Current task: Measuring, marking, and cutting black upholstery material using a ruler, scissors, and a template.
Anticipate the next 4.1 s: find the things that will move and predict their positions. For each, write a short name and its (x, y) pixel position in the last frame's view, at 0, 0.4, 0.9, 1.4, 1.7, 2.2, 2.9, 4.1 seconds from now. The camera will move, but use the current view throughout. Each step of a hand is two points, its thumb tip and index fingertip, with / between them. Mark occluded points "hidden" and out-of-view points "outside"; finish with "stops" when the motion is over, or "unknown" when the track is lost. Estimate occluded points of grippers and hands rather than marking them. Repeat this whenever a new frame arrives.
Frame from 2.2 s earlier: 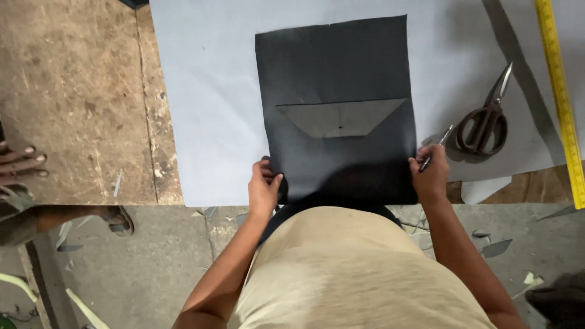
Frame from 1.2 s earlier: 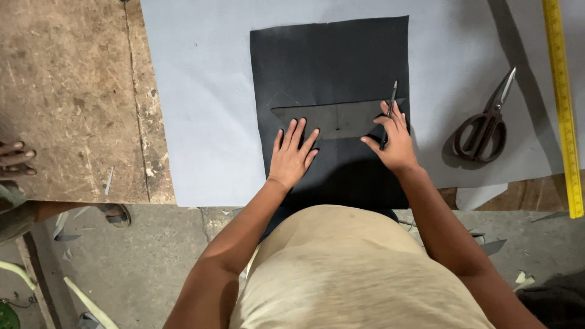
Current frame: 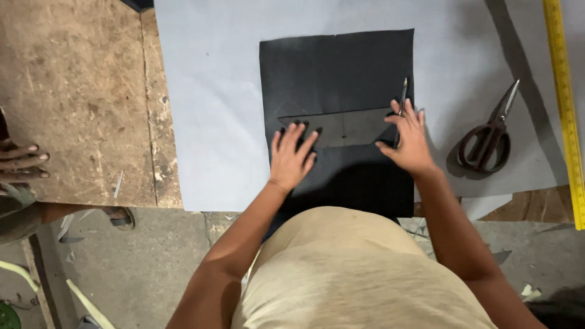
grey trapezoid template: (344, 127) (342, 114) (342, 101) (334, 96) stops
black pen: (401, 108) (412, 99) (413, 95) (403, 92) stops
left hand: (312, 150)/(316, 131) (284, 119)/(286, 107) (282, 123)/(286, 116) (274, 117)/(279, 111) stops
right hand: (377, 144)/(386, 120) (390, 117)/(400, 104) (386, 113)/(399, 107) (381, 106)/(391, 100) stops

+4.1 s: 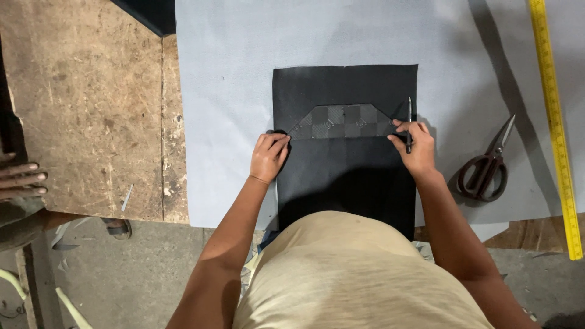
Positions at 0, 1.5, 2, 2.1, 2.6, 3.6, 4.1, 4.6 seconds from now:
grey trapezoid template: (344, 122) (347, 120) (348, 120) (348, 121) (350, 122) (351, 126) (356, 191) (352, 189)
black pen: (409, 124) (409, 123) (409, 123) (408, 123) (382, 159) (450, 165) (417, 182) (413, 164)
left hand: (287, 143)/(290, 138) (319, 126)/(327, 118) (321, 130)/(333, 120) (322, 133)/(337, 121) (330, 137)/(340, 121) (324, 142)/(331, 105) (309, 203)/(314, 191) (305, 195)/(308, 184)
right hand: (387, 136)/(398, 132) (388, 135)/(398, 130) (388, 134)/(397, 128) (390, 131)/(397, 125) (374, 155)/(367, 152) (448, 152)/(436, 148) (387, 198)/(400, 187) (395, 190)/(395, 176)

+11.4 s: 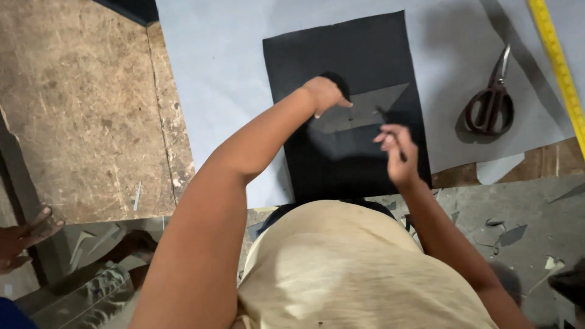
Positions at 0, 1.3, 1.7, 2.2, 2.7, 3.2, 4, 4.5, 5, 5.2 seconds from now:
grey trapezoid template: (351, 111) (351, 111) (351, 111) (351, 111) (351, 111) (353, 111) (350, 142) (347, 118) stops
black pen: (393, 137) (359, 144) (348, 142) (436, 106) (416, 103) (441, 87) (425, 135) (425, 107) stops
left hand: (318, 111)/(350, 107) (314, 114)/(352, 107) (310, 114)/(361, 107) (310, 117)/(358, 106) (308, 116)/(357, 106) (313, 137)/(324, 107) (298, 171)/(300, 161) (294, 146)/(299, 140) stops
right hand: (392, 135)/(385, 125) (356, 146)/(346, 143) (347, 144)/(340, 140) (433, 108)/(425, 106) (410, 106)/(405, 105) (420, 105)/(422, 97) (399, 149)/(409, 147) (399, 122)/(410, 120) stops

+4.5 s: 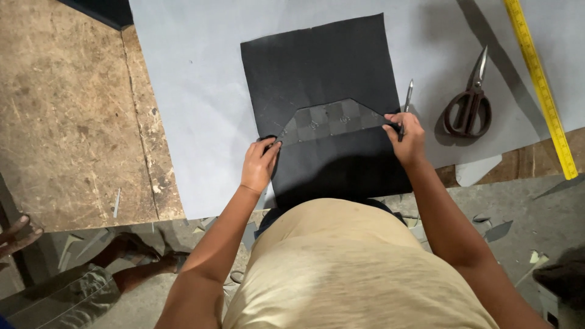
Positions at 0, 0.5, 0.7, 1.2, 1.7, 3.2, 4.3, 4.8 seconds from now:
black pen: (406, 109) (408, 106) (408, 106) (409, 106) (408, 106) (409, 106) (420, 104) (391, 95)
left hand: (276, 149)/(281, 143) (276, 148)/(283, 141) (275, 148)/(282, 140) (275, 148)/(283, 140) (275, 148)/(283, 140) (276, 147)/(284, 141) (342, 140)/(348, 124) (336, 143)/(347, 125)
right hand: (381, 124)/(391, 122) (382, 120)/(392, 119) (382, 121)/(393, 119) (382, 120)/(394, 118) (382, 120)/(393, 118) (383, 121)/(394, 117) (401, 109)/(406, 105) (388, 89)/(382, 91)

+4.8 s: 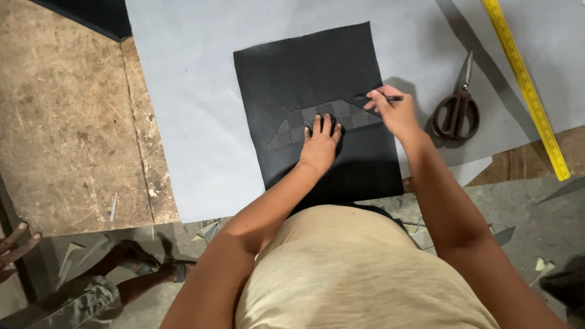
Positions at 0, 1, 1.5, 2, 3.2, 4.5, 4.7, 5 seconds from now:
black upholstery sheet: (318, 117) (318, 117) (318, 117) (318, 117) hidden (297, 88) stops
grey trapezoid template: (321, 121) (321, 121) (321, 121) (321, 121) (334, 145) (305, 103) stops
black pen: (378, 98) (341, 111) (265, 136) (324, 75) (379, 135) (360, 78) stops
left hand: (327, 146)/(338, 128) (331, 145)/(338, 127) (340, 148)/(338, 137) (342, 147)/(340, 128) unknown
right hand: (375, 91)/(370, 94) (322, 115)/(322, 109) (258, 138)/(260, 142) (309, 75)/(308, 75) (360, 154)/(362, 150) (336, 116)/(348, 92) stops

